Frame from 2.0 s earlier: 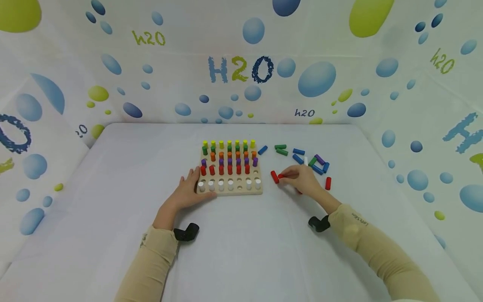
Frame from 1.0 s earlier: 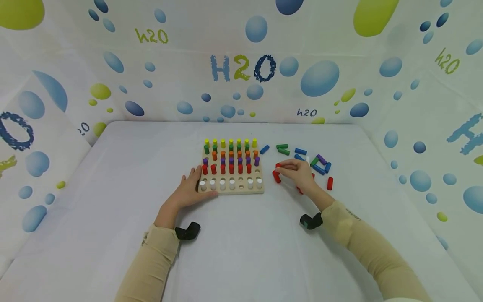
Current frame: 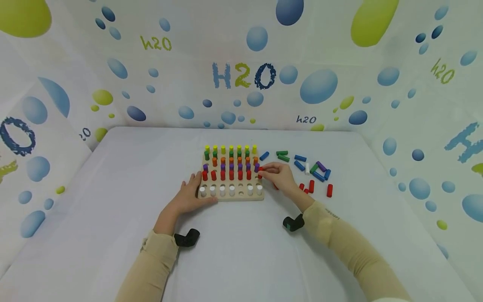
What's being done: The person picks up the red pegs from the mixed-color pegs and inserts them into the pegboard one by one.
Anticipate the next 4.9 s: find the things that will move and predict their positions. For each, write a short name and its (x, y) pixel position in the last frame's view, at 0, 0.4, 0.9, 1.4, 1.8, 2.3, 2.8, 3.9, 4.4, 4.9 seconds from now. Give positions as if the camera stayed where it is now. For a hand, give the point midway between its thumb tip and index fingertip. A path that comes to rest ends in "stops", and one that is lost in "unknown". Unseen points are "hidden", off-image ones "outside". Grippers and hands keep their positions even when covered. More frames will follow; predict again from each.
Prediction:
right hand: (255, 170) (253, 170) (252, 171) (253, 171) (252, 173) (251, 173) (258, 169) (268, 177) (266, 181) (267, 182)

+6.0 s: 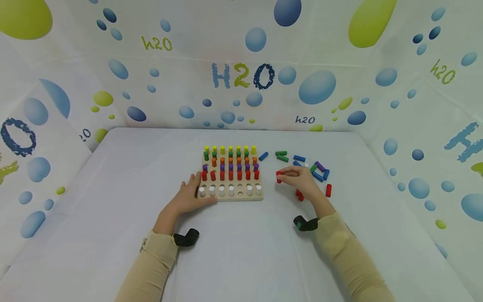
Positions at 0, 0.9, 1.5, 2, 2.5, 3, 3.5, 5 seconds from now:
red cylindrical peg: (279, 177) (266, 175) (243, 175) (223, 178) (210, 179) (204, 183) (204, 184) (205, 188)
right hand: (272, 174) (260, 172) (238, 173) (217, 175) (203, 177) (197, 181) (198, 184) (236, 173)

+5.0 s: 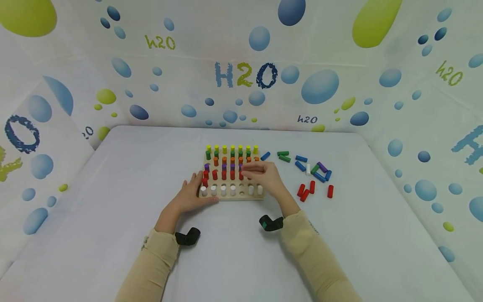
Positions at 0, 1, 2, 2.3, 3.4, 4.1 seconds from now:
right hand: (237, 170) (287, 179) (298, 192) (300, 196) (300, 199) (302, 189)

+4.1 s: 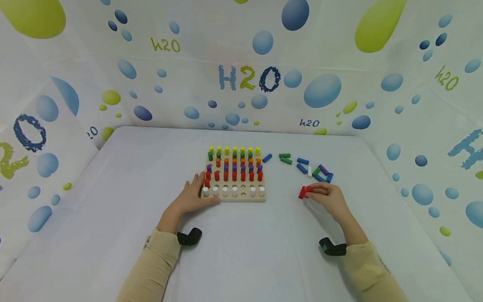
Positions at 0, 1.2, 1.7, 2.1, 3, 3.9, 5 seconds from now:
red cylindrical peg: (308, 191) (277, 182) (260, 177) (247, 177) (219, 180) (216, 183) (217, 183)
right hand: (302, 190) (272, 181) (254, 176) (242, 176) (213, 178) (210, 182) (225, 175)

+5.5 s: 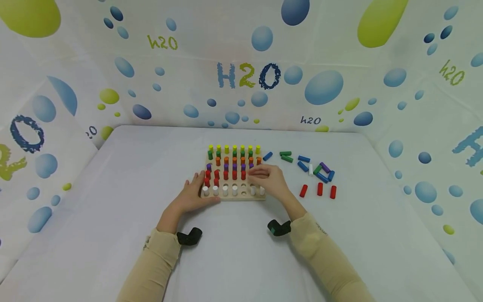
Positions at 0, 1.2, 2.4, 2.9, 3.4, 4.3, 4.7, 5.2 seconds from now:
red cylindrical peg: (303, 190) (303, 190) (302, 191) (301, 187) (295, 182) (247, 175) (235, 176) (226, 177)
right hand: (243, 174) (291, 185) (293, 193) (292, 189) (287, 182) (242, 174) (229, 175) (220, 176)

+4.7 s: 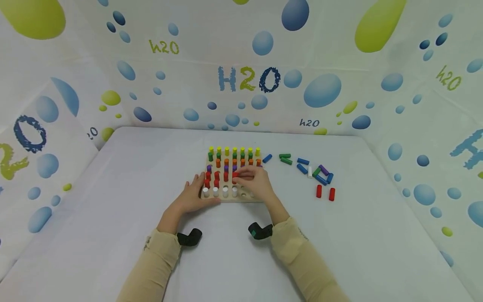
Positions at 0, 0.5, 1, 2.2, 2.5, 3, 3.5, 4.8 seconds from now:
red cylindrical peg: (235, 177) (226, 178) (225, 181) (227, 186) stops
right hand: (229, 176) (220, 178) (219, 181) (221, 186) (223, 183) (245, 177) (276, 175) (316, 184)

